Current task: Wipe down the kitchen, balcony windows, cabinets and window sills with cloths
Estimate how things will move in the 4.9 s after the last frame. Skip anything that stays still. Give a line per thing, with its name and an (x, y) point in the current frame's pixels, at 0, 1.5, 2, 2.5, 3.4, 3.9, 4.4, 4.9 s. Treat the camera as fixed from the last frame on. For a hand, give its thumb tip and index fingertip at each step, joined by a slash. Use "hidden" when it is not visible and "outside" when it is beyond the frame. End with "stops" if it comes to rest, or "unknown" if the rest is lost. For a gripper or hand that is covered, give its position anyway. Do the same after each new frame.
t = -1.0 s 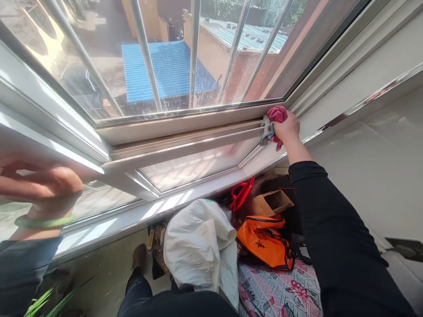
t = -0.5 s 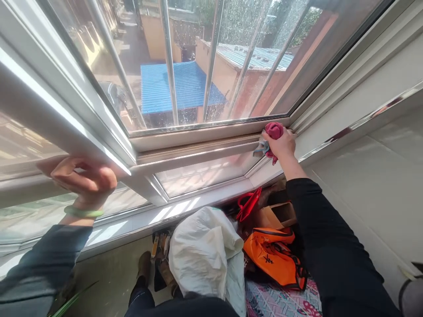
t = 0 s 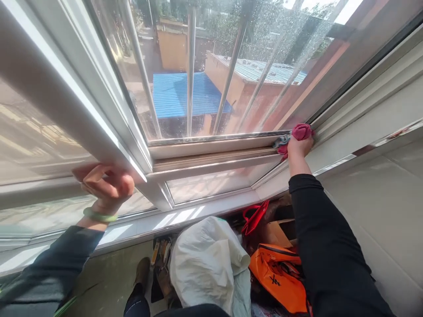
pink cloth: (301, 133) (182, 154) (151, 159) (255, 146) (234, 151) (175, 202) (116, 253) (90, 307)
grey cloth with blue trim: (282, 142) (164, 154) (143, 144) (247, 140) (217, 153) (127, 258) (83, 269) outside
left hand: (129, 175)/(109, 174) (134, 173)/(124, 170) (127, 172)/(111, 167) (126, 175)/(104, 172) (132, 172)/(121, 171) (113, 227)/(125, 218) (60, 260)/(80, 262) outside
right hand: (290, 135)/(297, 131) (170, 165)/(168, 157) (150, 165)/(147, 151) (250, 148)/(249, 144) (224, 156)/(227, 151) unknown

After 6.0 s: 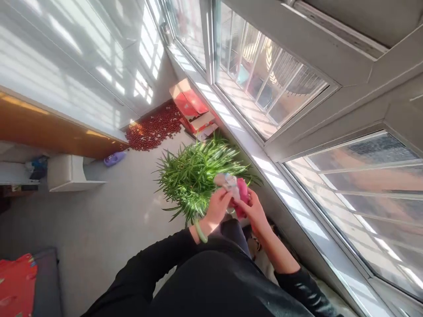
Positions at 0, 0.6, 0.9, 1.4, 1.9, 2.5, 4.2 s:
pink cloth: (242, 194) (201, 167) (193, 164) (180, 159) (167, 155) (174, 191) hidden
grey cloth with blue trim: (228, 186) (207, 190) (193, 174) (180, 158) (158, 162) (177, 165) (274, 51)
left hand: (236, 193)/(235, 199) (192, 208)/(191, 195) (176, 213)/(174, 202) (165, 188)/(164, 177) (168, 171)/(152, 160) (164, 156)/(166, 151) (187, 169)/(194, 149)
right hand: (235, 197)/(240, 189) (215, 177)/(209, 173) (203, 168)/(201, 170) (196, 155)/(192, 155) (172, 163)/(167, 163) (176, 150)/(172, 153) (272, 78)/(284, 31)

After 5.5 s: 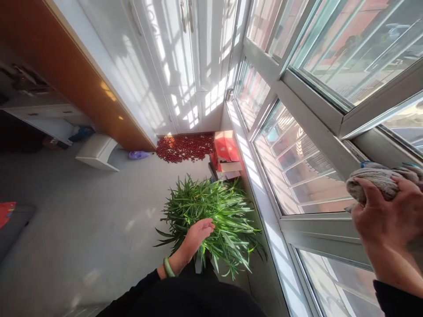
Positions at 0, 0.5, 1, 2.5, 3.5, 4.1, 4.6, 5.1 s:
pink cloth: hidden hidden (179, 188) hidden (238, 121) (234, 111) (216, 107) (191, 100)
grey cloth with blue trim: (377, 182) (258, 180) (187, 178) (247, 139) (231, 116) (225, 108) (204, 102) (171, 93)
left hand: (212, 227)/(212, 221) (173, 220)/(180, 215) (128, 184)/(141, 182) (195, 125)/(202, 124) (207, 117)/(209, 118) (201, 116)/(200, 123) unknown

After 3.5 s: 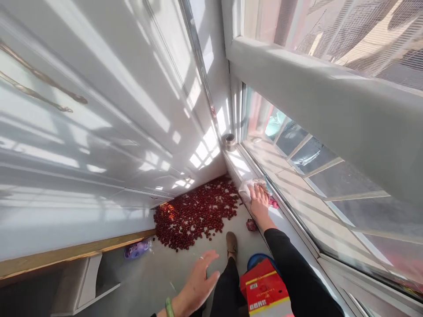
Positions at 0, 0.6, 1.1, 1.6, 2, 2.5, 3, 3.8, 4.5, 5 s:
pink cloth: (272, 202) (251, 172) (220, 202) (163, 257) outside outside outside outside outside (94, 216)
grey cloth with blue trim: (252, 188) (232, 166) (194, 201) (105, 283) outside outside outside hidden hidden hidden
left hand: (215, 274)/(218, 257) (201, 265)/(202, 254) unknown
right hand: (252, 200)/(248, 185) (234, 173)/(230, 165) unknown

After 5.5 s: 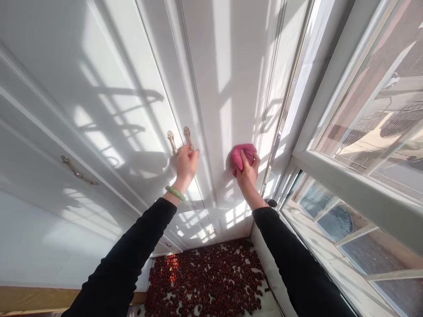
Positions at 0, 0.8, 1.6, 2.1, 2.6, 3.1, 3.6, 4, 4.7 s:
pink cloth: (243, 155) (209, 123) (249, 173) (253, 179) outside outside (200, 72) (189, 46) (215, 196)
left hand: (195, 152)/(195, 150) (193, 149)/(193, 156) (192, 149)/(192, 156) (192, 149)/(192, 156) (192, 150)/(191, 158) (191, 151)/(191, 158) (193, 151)/(199, 153) (199, 166)/(198, 154) outside
right hand: (240, 170)/(242, 154) (211, 144)/(209, 126) (247, 175)/(252, 164) (250, 184)/(253, 175) outside outside (211, 81)/(194, 67) (186, 51)/(180, 21) (210, 197)/(210, 185)

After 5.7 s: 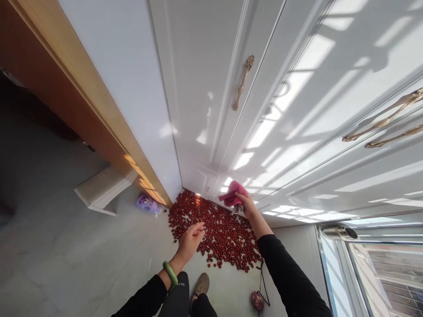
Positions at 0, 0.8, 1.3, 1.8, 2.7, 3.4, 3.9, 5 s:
pink cloth: hidden (220, 206) (286, 166) (237, 172) (245, 175) (243, 175) (272, 187) (273, 176)
left hand: (205, 230)/(204, 223) (215, 196)/(216, 194) (227, 173)/(230, 164) (227, 163)/(232, 156) (228, 162)/(238, 158) stops

